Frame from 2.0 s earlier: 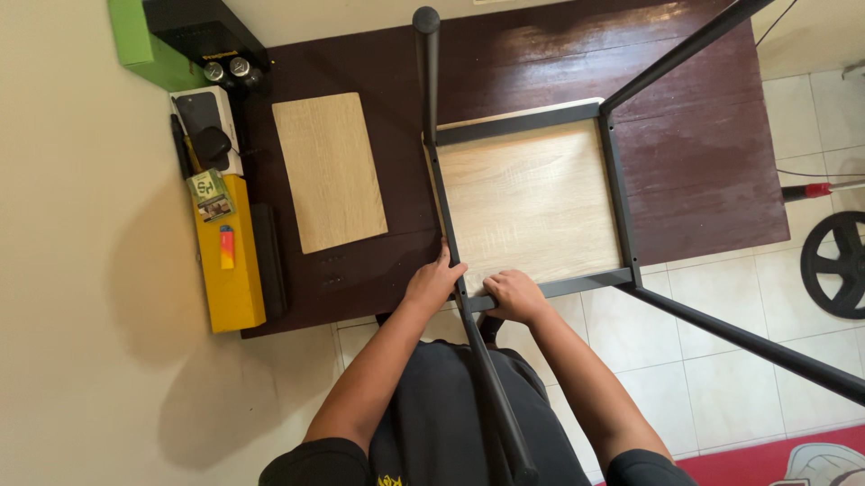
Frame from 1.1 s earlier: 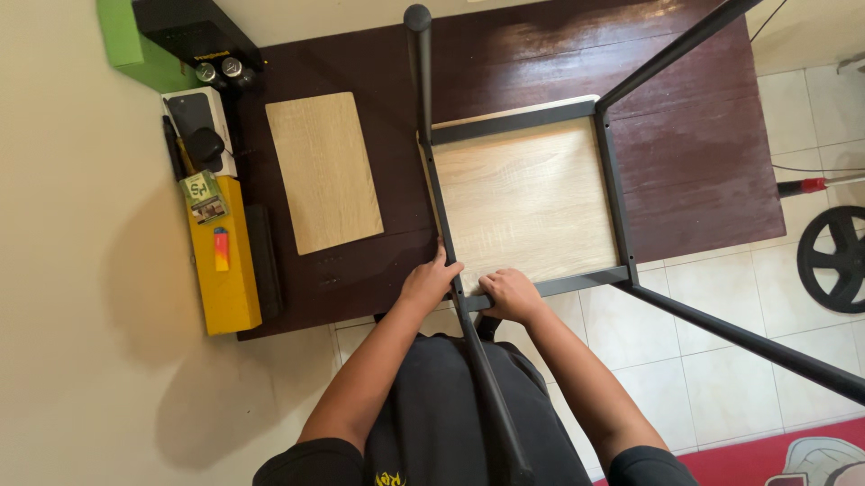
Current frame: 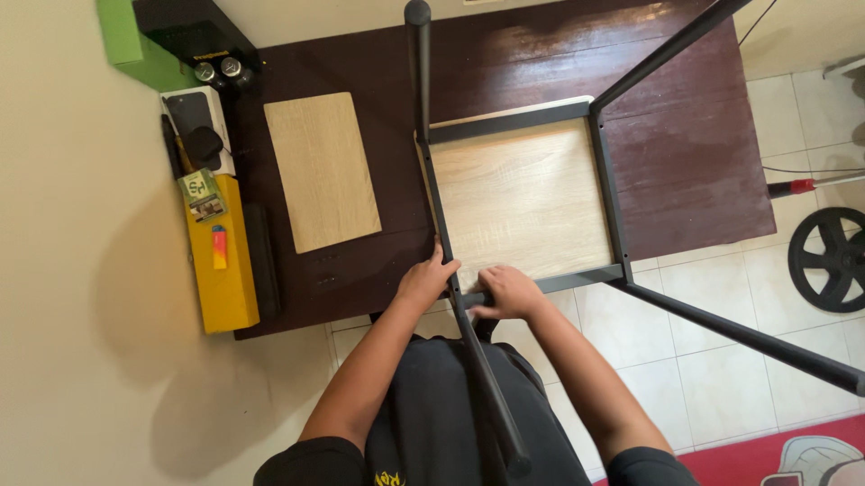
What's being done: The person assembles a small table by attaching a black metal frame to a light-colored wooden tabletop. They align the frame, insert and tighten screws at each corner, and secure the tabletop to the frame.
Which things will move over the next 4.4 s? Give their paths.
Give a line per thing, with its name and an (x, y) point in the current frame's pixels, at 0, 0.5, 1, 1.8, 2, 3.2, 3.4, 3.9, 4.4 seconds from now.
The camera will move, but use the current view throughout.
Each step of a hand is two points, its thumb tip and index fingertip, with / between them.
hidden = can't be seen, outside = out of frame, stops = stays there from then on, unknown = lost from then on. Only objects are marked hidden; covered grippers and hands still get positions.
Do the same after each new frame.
left hand: (441, 281)/(457, 265) (444, 301)/(457, 261) (431, 278)/(457, 260) stops
right hand: (478, 311)/(486, 288) (472, 286)/(466, 277) (469, 293)/(465, 286) (467, 300)/(462, 292) stops

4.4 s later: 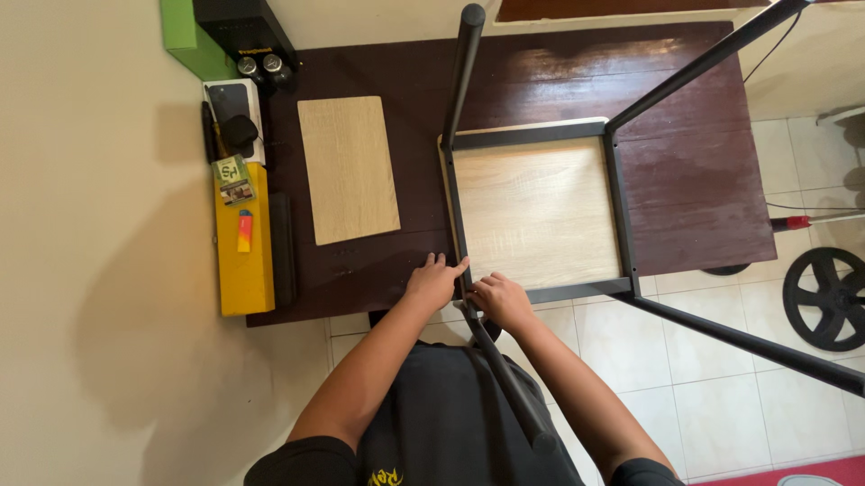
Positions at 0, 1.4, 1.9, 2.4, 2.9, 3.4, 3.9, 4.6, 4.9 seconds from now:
small silver hex key: hidden (507, 271) (512, 274) (499, 277) (478, 289) hidden hidden hidden hidden
right hand: (470, 296)/(476, 292) (512, 282)/(505, 271) (503, 277)/(505, 276) (491, 274)/(494, 271) (479, 292)/(476, 288) stops

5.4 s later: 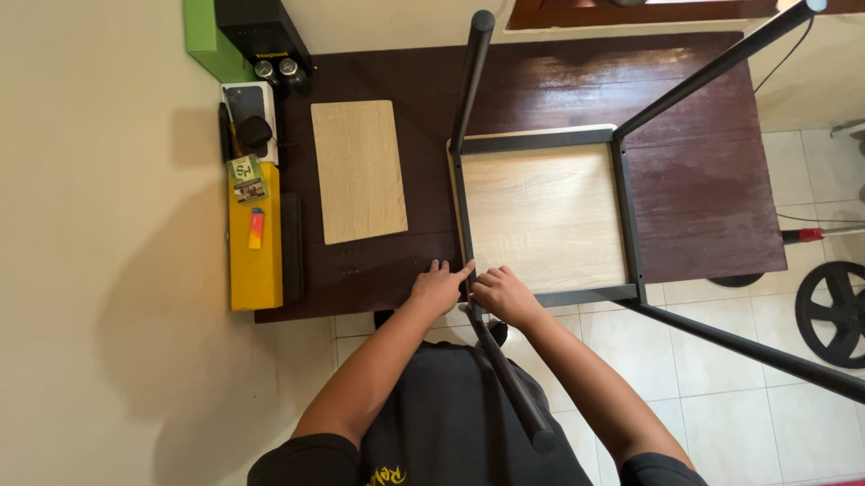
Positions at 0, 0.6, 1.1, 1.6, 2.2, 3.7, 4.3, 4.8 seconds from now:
left hand: (454, 289)/(473, 262) (452, 290)/(474, 260) (456, 290)/(473, 260) (457, 289)/(470, 258) (448, 285)/(471, 262) (448, 286)/(467, 261) (467, 304)/(466, 295) (468, 302)/(466, 293)
right hand: (474, 297)/(477, 293) (478, 310)/(477, 296) (471, 292)/(471, 289) (472, 295)/(476, 290) (476, 296)/(474, 292) (467, 305)/(462, 295) (468, 294)/(473, 289) (490, 270)/(490, 278)

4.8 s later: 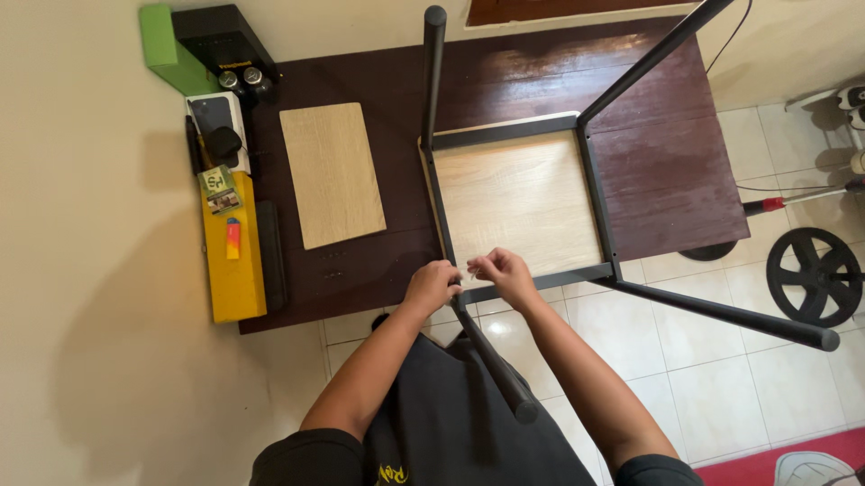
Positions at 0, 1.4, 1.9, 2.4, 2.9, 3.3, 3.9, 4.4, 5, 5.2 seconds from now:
left hand: (460, 290)/(458, 281) (459, 272)/(456, 275) (460, 271)/(457, 274) (460, 270)/(456, 272) (457, 271)/(454, 273) (453, 276)/(457, 274) (445, 262)/(463, 288) (441, 263)/(465, 289) (463, 283)/(466, 294) (466, 292)/(463, 286)
right hand: (479, 256)/(480, 264) (468, 289)/(465, 283) (473, 288)/(471, 287) (468, 288)/(467, 284) stops

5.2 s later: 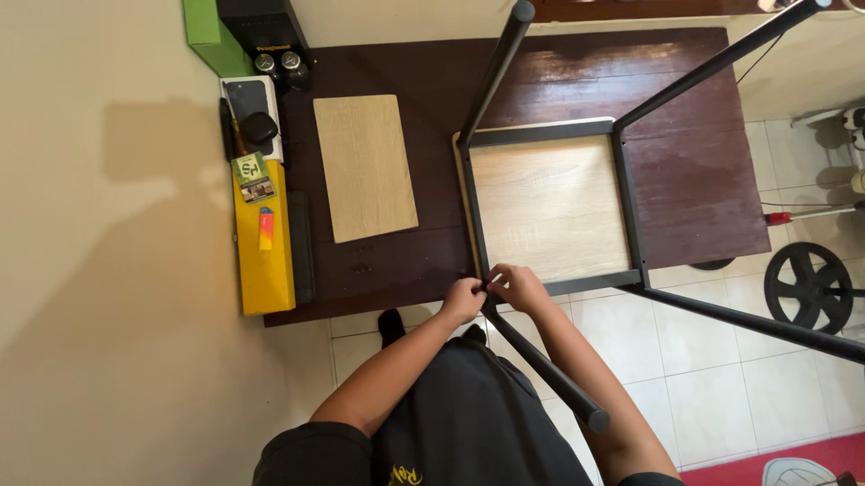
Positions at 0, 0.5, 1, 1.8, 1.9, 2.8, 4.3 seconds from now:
black metal table frame with legs: (630, 204) (627, 201) (626, 190) (629, 186) (628, 187) (630, 194) (628, 200)
small silver hex key: (495, 279) (489, 281) (505, 263) (493, 272) (490, 274) (487, 276) (487, 286)
left hand: (489, 290)/(486, 283) (493, 299)/(489, 250) (484, 299)/(485, 247) (475, 295)/(485, 260) (478, 294)/(487, 259) (453, 276)/(489, 259) (455, 279)/(488, 261)
right hand: (492, 288)/(491, 279) (489, 286)/(490, 285) (501, 261)/(506, 260) (496, 273)/(495, 268) (493, 276)/(492, 270) (489, 280)/(487, 273) (485, 289)/(485, 279)

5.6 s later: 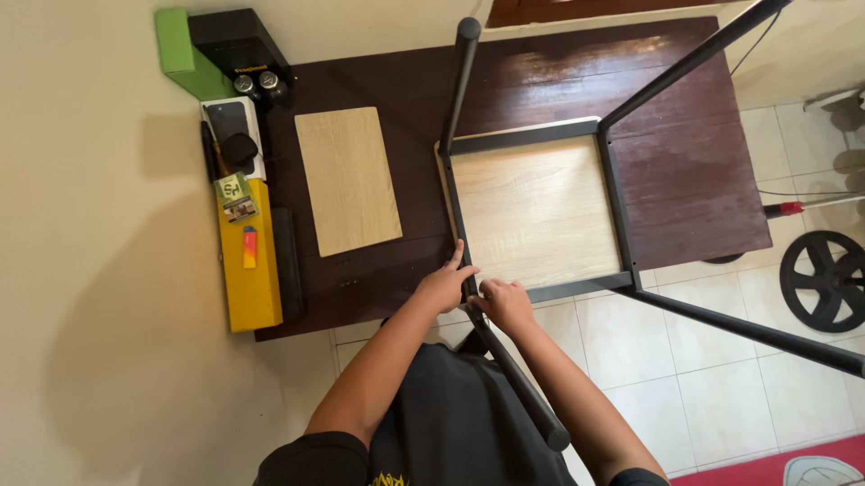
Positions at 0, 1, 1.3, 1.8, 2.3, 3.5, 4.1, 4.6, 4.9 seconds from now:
small silver hex key: (474, 298) (498, 288) (483, 279) (482, 283) stops
left hand: (451, 291)/(478, 271) (448, 290)/(476, 270) (450, 288)/(478, 268) (445, 287)/(473, 268) (442, 291)/(474, 267) (480, 293)/(482, 290) (477, 285)/(473, 284) (480, 291)/(476, 288) (479, 297)/(480, 296)
right hand: (472, 299)/(485, 294) (486, 290)/(486, 280) (483, 283)/(486, 277) (481, 286)/(482, 280) (478, 286)/(479, 281) (482, 292)/(482, 285) stops

